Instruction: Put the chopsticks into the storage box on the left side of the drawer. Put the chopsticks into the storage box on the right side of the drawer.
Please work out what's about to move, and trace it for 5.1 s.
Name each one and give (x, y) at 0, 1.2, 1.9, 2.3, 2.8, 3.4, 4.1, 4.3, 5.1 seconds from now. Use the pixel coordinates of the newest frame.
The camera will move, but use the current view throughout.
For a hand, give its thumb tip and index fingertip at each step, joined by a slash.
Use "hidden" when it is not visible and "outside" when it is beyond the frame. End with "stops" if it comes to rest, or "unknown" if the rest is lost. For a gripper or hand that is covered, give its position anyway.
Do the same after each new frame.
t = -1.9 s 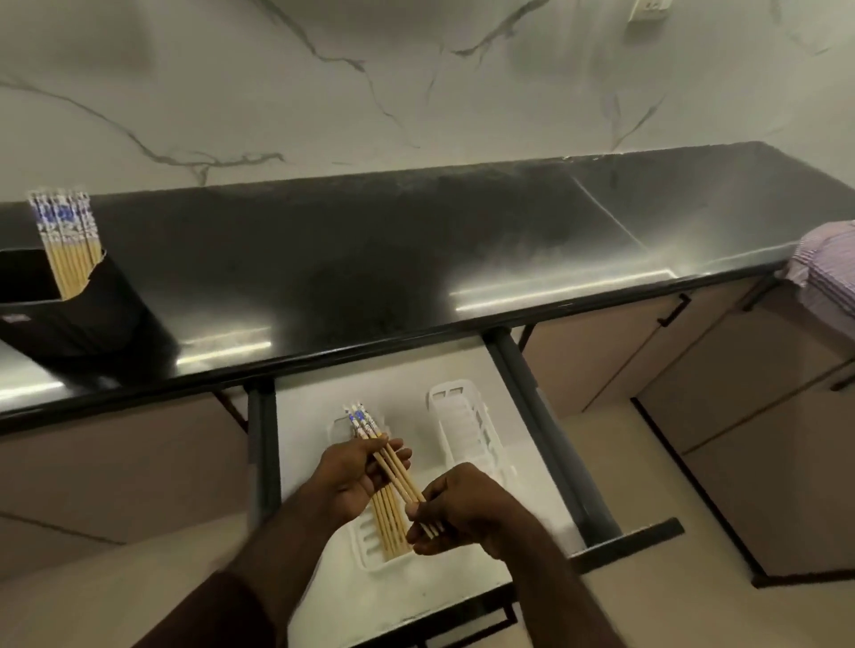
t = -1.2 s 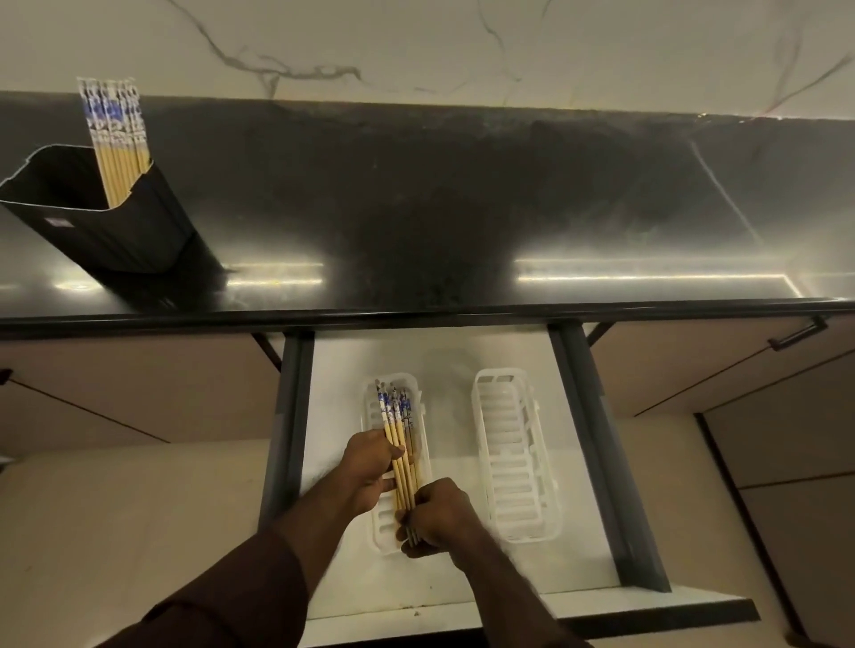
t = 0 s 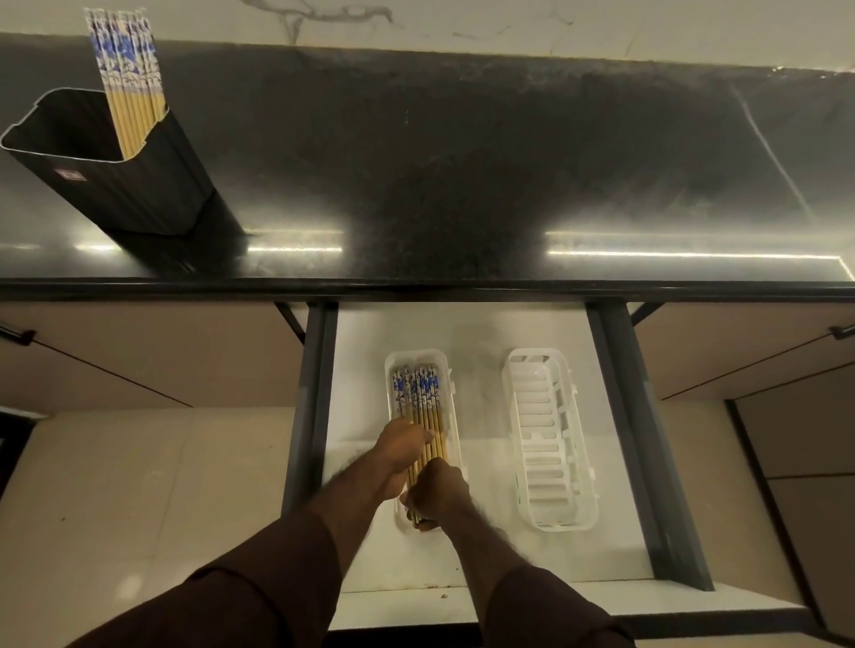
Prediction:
bunch of wooden chopsticks with blue-white tops: (406, 417) (405, 412) (408, 462) (408, 462) hidden hidden hidden hidden hidden
bunch of wooden chopsticks with blue-white tops: (110, 87) (110, 87) (110, 87) (110, 87) (110, 87) (110, 87) (110, 87) (105, 102) (124, 115)
left hand: (429, 433)/(424, 424) (422, 413)/(435, 417) (386, 408)/(402, 415) (157, 417)/(179, 428) outside outside outside (45, 12)/outside (87, 42)/(94, 29)
right hand: (402, 491)/(420, 477) (410, 462)/(415, 454) (394, 420)/(409, 405) (162, 427)/(194, 435) outside outside outside/(13, 28) (27, 42)/(46, 36) (88, 86)/(104, 82)

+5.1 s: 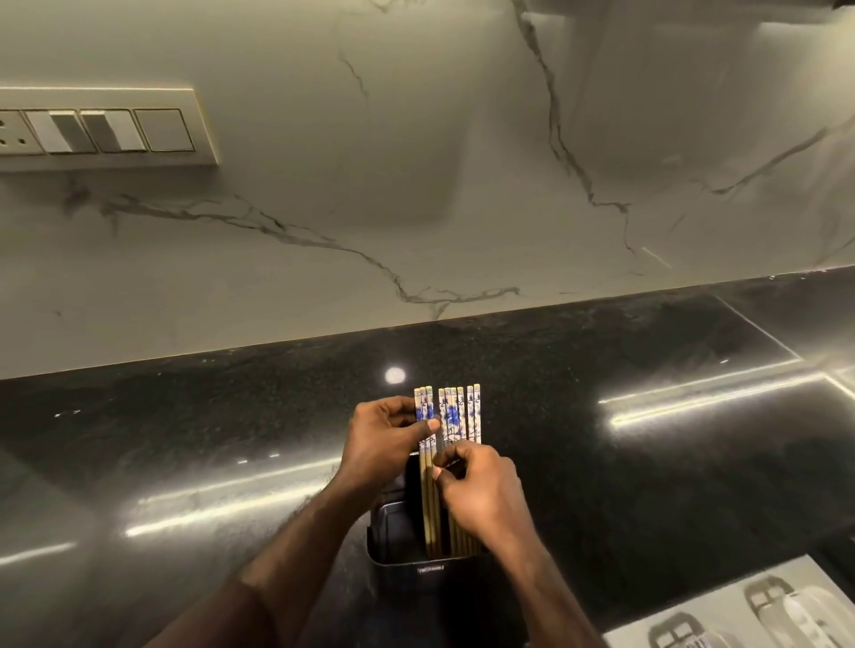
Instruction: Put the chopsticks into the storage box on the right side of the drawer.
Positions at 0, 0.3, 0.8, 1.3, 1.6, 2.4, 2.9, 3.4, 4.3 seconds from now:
bunch of wooden chopsticks with blue-white tops: (427, 468) (422, 454) (417, 418) (423, 426) (428, 452) outside outside outside outside
left hand: (438, 426)/(437, 411) (429, 409)/(429, 395) (407, 354)/(404, 338) (384, 358)/(385, 349) (405, 387)/(416, 380) outside outside outside outside
right hand: (435, 465)/(434, 451) (426, 466)/(429, 449) (428, 474)/(416, 470) (464, 479)/(447, 481) (468, 527)/(450, 529) outside unknown

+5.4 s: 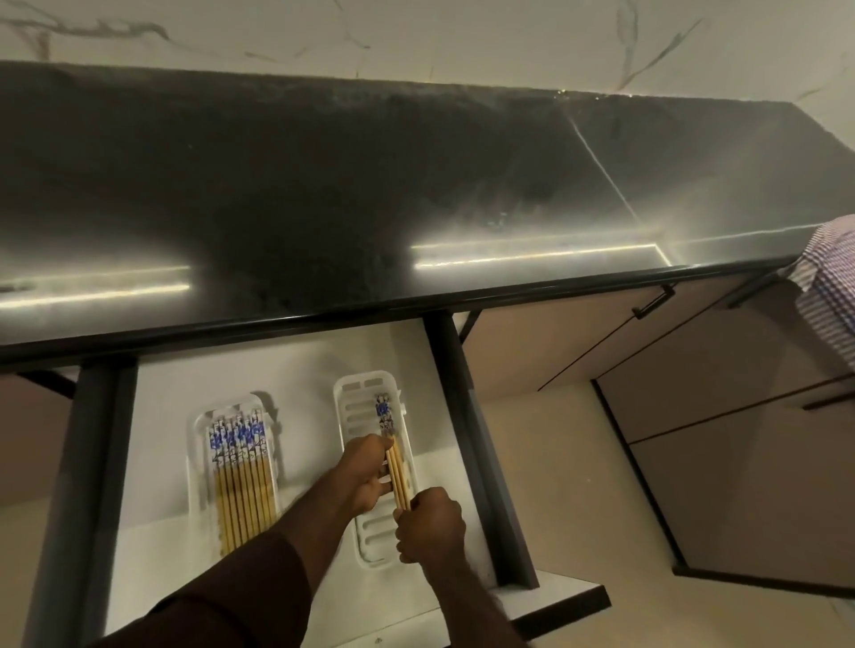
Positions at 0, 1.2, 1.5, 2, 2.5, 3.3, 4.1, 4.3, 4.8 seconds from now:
left hand: (392, 444)/(400, 444) (394, 462)/(397, 460) (399, 467)/(400, 466) (399, 464)/(407, 466) (396, 457)/(409, 467) (324, 456)/(344, 460) unknown
right hand: (392, 510)/(407, 508) (378, 512)/(386, 504) (391, 509)/(395, 505) (390, 518)/(394, 507) (419, 504)/(413, 483) (366, 487)/(363, 476) unknown

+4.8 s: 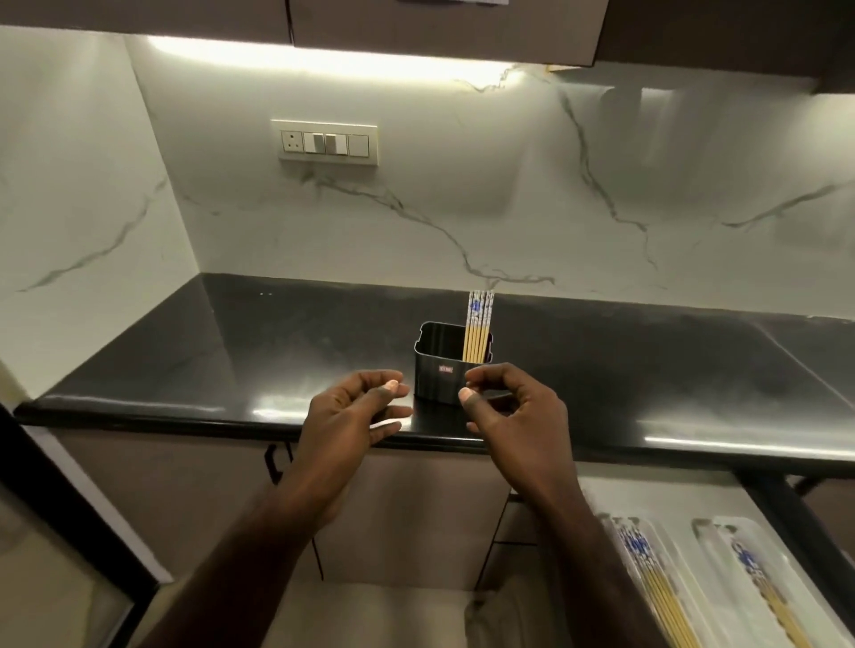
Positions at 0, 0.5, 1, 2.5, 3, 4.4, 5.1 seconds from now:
bunch of wooden chopsticks with blue-white tops: (473, 327) (473, 327) (469, 327) (471, 317) (464, 276) (657, 497) outside
left hand: (386, 388)/(401, 380) (428, 304)/(437, 301) (467, 291)/(468, 281) (473, 282)/(471, 263) (458, 227)/(450, 212) (668, 442)/(682, 448) outside
right hand: (463, 393)/(466, 377) (471, 319)/(473, 309) (480, 296)/(483, 289) (468, 310)/(473, 301) (471, 297)/(462, 301) (660, 562)/(640, 564) outside

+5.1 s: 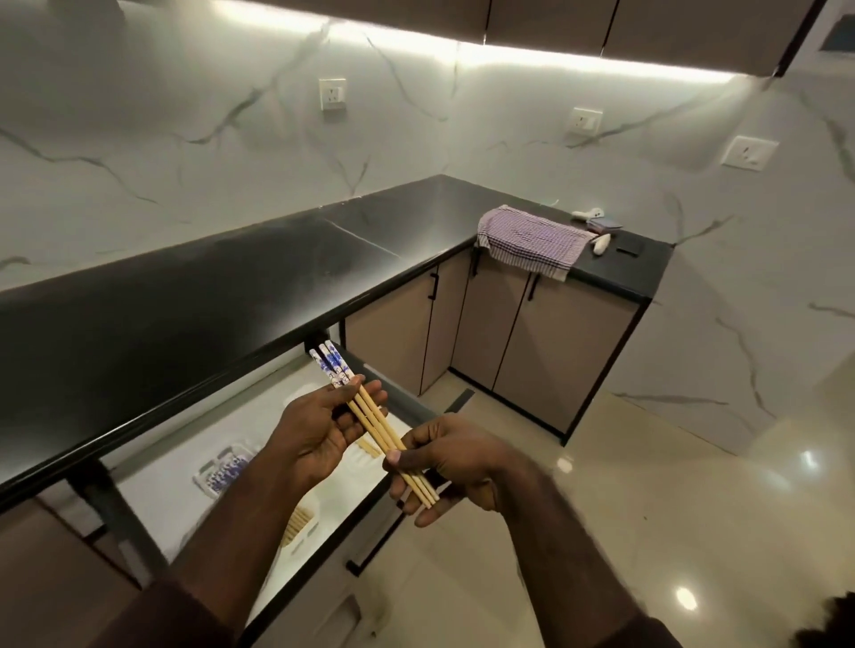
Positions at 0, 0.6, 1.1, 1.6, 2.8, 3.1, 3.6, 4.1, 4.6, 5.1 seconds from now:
bunch of wooden chopsticks with blue-white tops: (374, 422) (373, 391) (356, 420) (345, 433) (335, 431) (336, 429) (346, 435) stops
left hand: (358, 384)/(370, 380) (352, 365)/(369, 366) (341, 393)/(346, 401) (335, 403)/(341, 406) (348, 419)/(350, 424) (346, 418)/(347, 424) (330, 388)/(334, 391) (280, 378)/(292, 374) (25, 477)/(48, 459) unknown
right hand: (392, 457)/(387, 469) (386, 386)/(389, 398) (369, 415)/(375, 425) (353, 435)/(357, 438) (355, 446)/(357, 440) (351, 441)/(353, 433) (341, 389)/(345, 381) (316, 364)/(311, 352) (115, 430)/(117, 412) outside

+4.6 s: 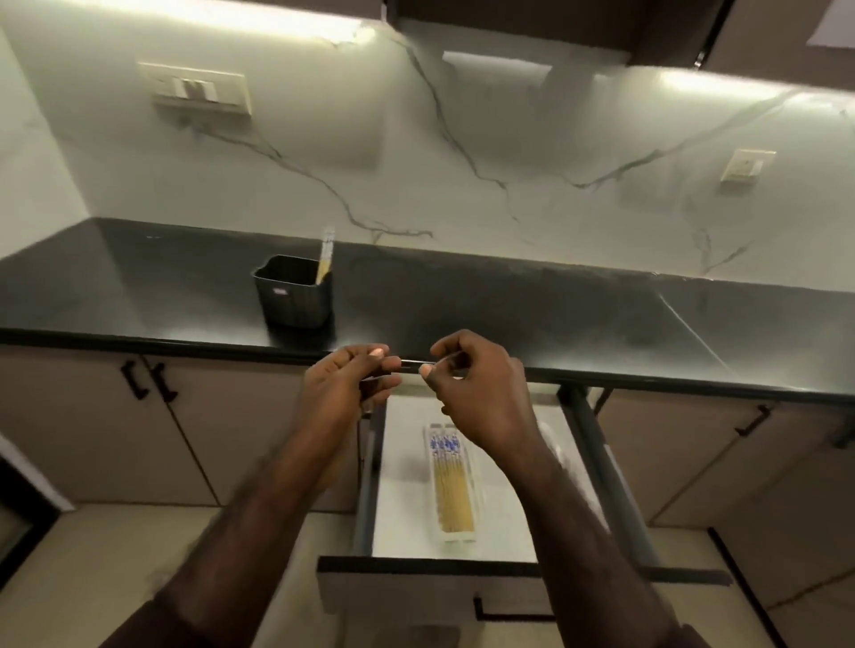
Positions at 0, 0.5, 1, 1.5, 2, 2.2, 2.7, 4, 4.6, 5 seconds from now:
bunch of wooden chopsticks with blue-white tops: (325, 257) (325, 257) (325, 257) (325, 257) (325, 257) (321, 261) (328, 273) (276, 214) (314, 281) (396, 435)
left hand: (377, 357)/(389, 355) (70, 267)/(88, 262) (84, 234)/(99, 230) (222, 203)/(229, 201) (298, 214)/(304, 209) (320, 228)/(328, 225) (340, 248)/(344, 250) (280, 164)/(291, 169) (317, 229)/(331, 238) (414, 358)/(425, 372)
right hand: (424, 362)/(431, 351) (164, 278)/(184, 269) (145, 245)/(163, 238) (257, 214)/(265, 210) (304, 220)/(312, 217) (312, 231)/(320, 227) (334, 240)/(338, 236) (270, 231)/(266, 238) (287, 304)/(280, 315) (340, 489)/(343, 490)

